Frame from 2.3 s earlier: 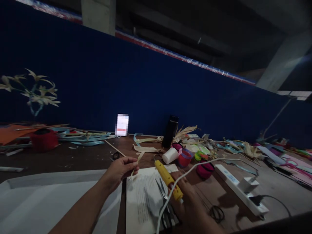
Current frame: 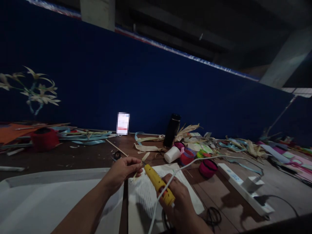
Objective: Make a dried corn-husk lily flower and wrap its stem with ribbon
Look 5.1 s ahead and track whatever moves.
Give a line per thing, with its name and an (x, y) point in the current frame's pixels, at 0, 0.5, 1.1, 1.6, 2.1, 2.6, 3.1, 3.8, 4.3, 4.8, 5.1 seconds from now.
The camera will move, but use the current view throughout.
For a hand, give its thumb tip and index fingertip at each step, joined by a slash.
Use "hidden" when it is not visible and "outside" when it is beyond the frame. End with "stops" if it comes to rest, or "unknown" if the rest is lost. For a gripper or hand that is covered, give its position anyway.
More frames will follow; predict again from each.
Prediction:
yellow hot glue gun: (159, 185) (159, 186) (159, 185) (158, 186) (178, 171) (182, 191) (184, 194) stops
right hand: (162, 193)/(162, 193) (162, 194)/(161, 191) (162, 194)/(162, 195) (162, 194)/(160, 192) (179, 180)/(178, 176) (191, 193)/(185, 178) (146, 161)/(144, 159) (145, 160)/(143, 161) (145, 161)/(142, 162) (144, 160)/(141, 159) (144, 159)/(142, 158)

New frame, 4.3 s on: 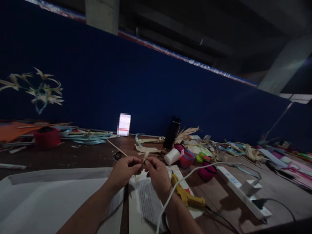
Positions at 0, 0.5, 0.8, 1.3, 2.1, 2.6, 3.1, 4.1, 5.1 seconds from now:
corn-husk flower on a thin stem: (144, 161) (143, 160) (143, 160) (142, 160) (135, 152) (135, 155) (129, 150) (131, 152) (138, 159)
small corn-husk petal: hidden hidden hidden hidden hidden (141, 176) (133, 165) (137, 160) (143, 153)
left hand: (144, 164)/(143, 163) (143, 163)/(143, 162) (143, 162)/(143, 161) (143, 161)/(142, 161) (136, 155)/(134, 153) (137, 155)/(135, 154) (131, 151)/(130, 150) (133, 155)/(132, 152) (138, 162)/(137, 159)
right hand: (146, 161)/(143, 163) (145, 161)/(142, 160) (145, 160)/(143, 158) (143, 162)/(142, 159) (152, 161)/(150, 159) (144, 177)/(144, 175) (140, 166)/(139, 166) (143, 154)/(142, 154) (150, 158)/(147, 155)

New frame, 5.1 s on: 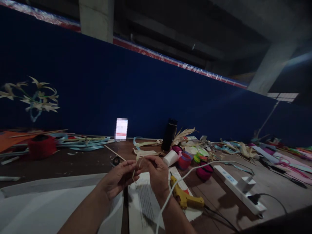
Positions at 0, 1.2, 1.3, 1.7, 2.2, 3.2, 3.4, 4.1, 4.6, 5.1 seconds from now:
right hand: (148, 161)/(145, 158) (141, 162)/(141, 163) (142, 162)/(142, 162) (144, 160)/(145, 160) stops

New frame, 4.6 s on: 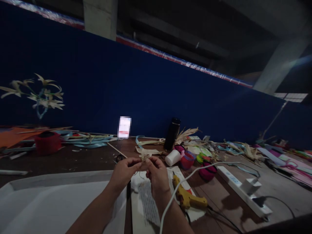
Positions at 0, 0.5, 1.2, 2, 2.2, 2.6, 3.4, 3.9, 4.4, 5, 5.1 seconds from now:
yellow hot glue gun: (186, 196) (186, 196) (186, 196) (186, 196) (186, 196) (186, 196) (185, 186) (163, 183) (160, 182) stops
right hand: (147, 159)/(148, 159) (147, 159)/(148, 158) (147, 159)/(148, 159) (148, 158)/(149, 157) (155, 161)/(157, 157) (194, 198)/(189, 183) (198, 201)/(189, 182) (168, 201)/(162, 190) (164, 198)/(160, 189) stops

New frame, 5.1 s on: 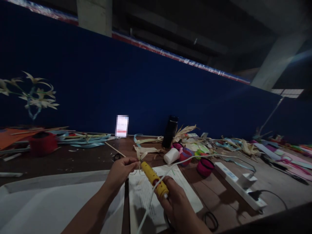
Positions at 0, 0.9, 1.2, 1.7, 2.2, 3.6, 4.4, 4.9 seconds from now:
yellow hot glue gun: (155, 180) (155, 179) (155, 180) (154, 180) (154, 180) (171, 178) (180, 192) (180, 192)
right hand: (161, 195)/(157, 185) (161, 194)/(158, 183) (161, 193)/(158, 184) (161, 194)/(158, 186) (161, 194)/(158, 186) (179, 193)/(176, 175) (151, 164)/(149, 161) (144, 161)/(143, 163)

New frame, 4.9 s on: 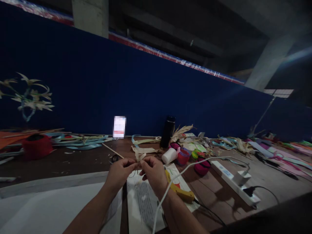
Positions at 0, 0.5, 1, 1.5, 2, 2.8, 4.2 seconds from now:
right hand: (142, 162)/(141, 163) (141, 161)/(140, 162) (140, 162)/(139, 163) (140, 163)/(139, 164) (140, 163)/(139, 163) (141, 165)/(142, 161) (137, 171)/(141, 175)

